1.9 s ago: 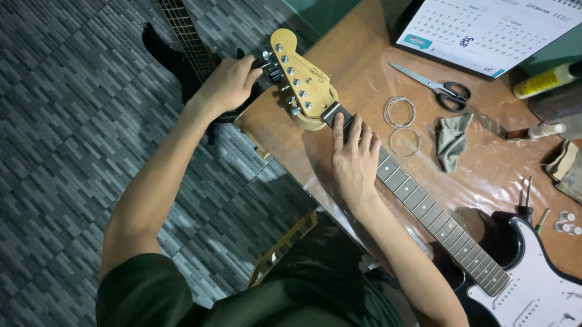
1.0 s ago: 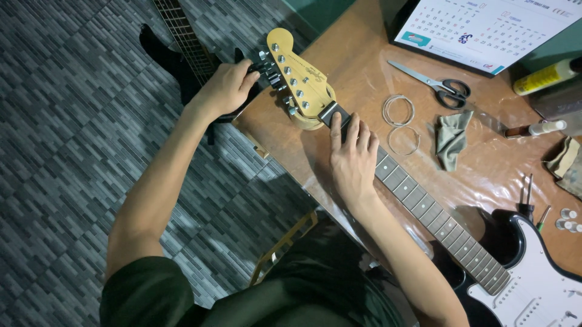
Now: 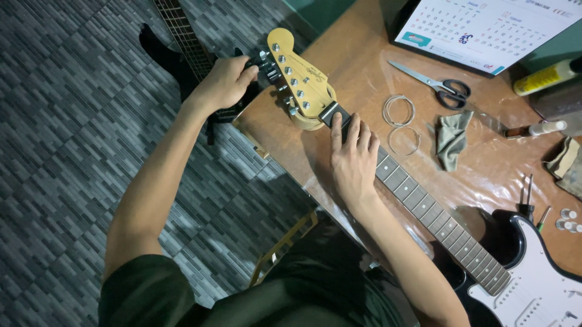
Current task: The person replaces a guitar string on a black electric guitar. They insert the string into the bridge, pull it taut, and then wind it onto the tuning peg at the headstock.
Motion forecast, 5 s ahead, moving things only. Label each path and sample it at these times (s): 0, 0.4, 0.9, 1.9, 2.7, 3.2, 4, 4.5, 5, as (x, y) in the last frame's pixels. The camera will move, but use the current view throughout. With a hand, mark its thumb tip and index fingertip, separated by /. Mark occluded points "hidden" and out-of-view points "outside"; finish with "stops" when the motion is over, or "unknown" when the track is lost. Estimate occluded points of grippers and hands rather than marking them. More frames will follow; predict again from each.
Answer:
black string winder: (265, 66) (263, 66) (255, 81) (267, 89) (274, 87) (272, 85) (265, 68) (263, 69) (265, 79)
left hand: (255, 69)/(250, 83) (255, 69)/(244, 84) (257, 85)/(250, 77) (262, 96)/(262, 96) (272, 96)/(269, 92) (274, 92)/(266, 81) (257, 71)/(252, 71) (255, 73)/(252, 67) (263, 87)/(258, 89)

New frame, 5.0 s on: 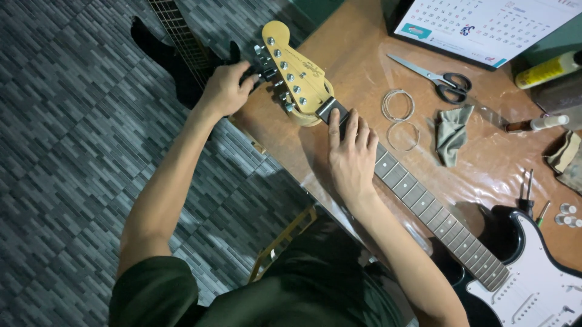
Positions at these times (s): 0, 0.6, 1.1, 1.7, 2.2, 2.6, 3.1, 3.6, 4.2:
black string winder: (262, 74) (262, 66) (258, 65) (260, 68) (261, 71) (261, 71) (265, 69) (266, 78) (270, 86)
left hand: (260, 82)/(254, 84) (254, 70)/(255, 60) (256, 73)/(252, 58) (258, 68)/(258, 57) (257, 66)/(260, 61) (256, 73)/(252, 59) (251, 71)/(246, 75) (262, 88)/(255, 93) (271, 102)/(258, 107)

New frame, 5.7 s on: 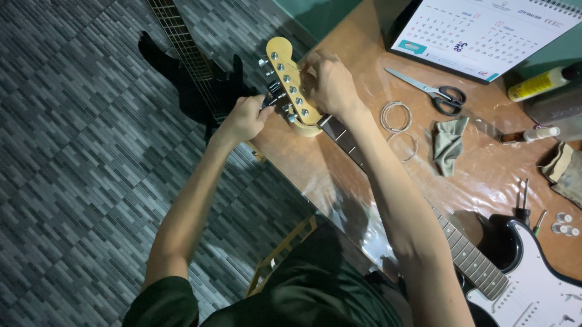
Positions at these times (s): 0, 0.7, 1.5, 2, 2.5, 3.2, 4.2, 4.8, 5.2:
thin steel guitar string: (346, 138) (347, 138) (412, 201) (344, 142) stops
left hand: (272, 109)/(268, 114) (273, 108)/(267, 116) (276, 109)/(270, 114) (272, 108)/(270, 114) (272, 108)/(270, 115) (273, 108)/(270, 116) (269, 105)/(264, 104) (268, 103)/(264, 107) (274, 103)/(270, 99)
right hand: (309, 76)/(302, 69) (342, 82)/(347, 82) (308, 139)/(318, 107) (319, 87)/(312, 73) (305, 77)/(303, 74) (306, 74)/(303, 74) (314, 80)/(304, 76) (310, 79)/(302, 78) (313, 84)/(300, 77)

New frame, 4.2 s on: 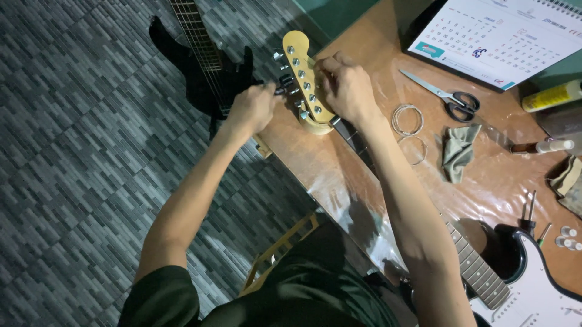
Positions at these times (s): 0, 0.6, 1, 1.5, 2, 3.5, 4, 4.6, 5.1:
left hand: (279, 99)/(274, 97) (279, 97)/(274, 101) (286, 98)/(281, 93) (277, 85)/(274, 85) (273, 83)/(269, 71) (287, 103)/(284, 90) stops
right hand: (328, 76)/(318, 71) (324, 75)/(316, 74) (327, 80)/(314, 73) (325, 77)/(316, 76) (325, 81)/(319, 81) (327, 84)/(320, 81) (332, 85)/(318, 82) (328, 92)/(316, 82) (326, 90)/(318, 85)

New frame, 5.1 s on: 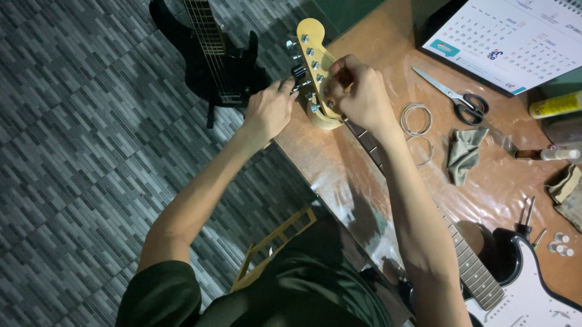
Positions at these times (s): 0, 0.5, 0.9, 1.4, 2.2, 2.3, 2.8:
left hand: (296, 94)/(292, 81) (296, 93)/(293, 80) (296, 94)/(293, 81) (296, 94)/(293, 80) (298, 100)/(294, 85) (298, 99)/(296, 84) (284, 75)/(280, 73)
right hand: (340, 84)/(332, 78) (339, 88)/(336, 69) (340, 85)/(330, 71) (326, 79)/(324, 75) (336, 53)/(332, 54) (338, 54)/(333, 56) (342, 66)/(337, 67)

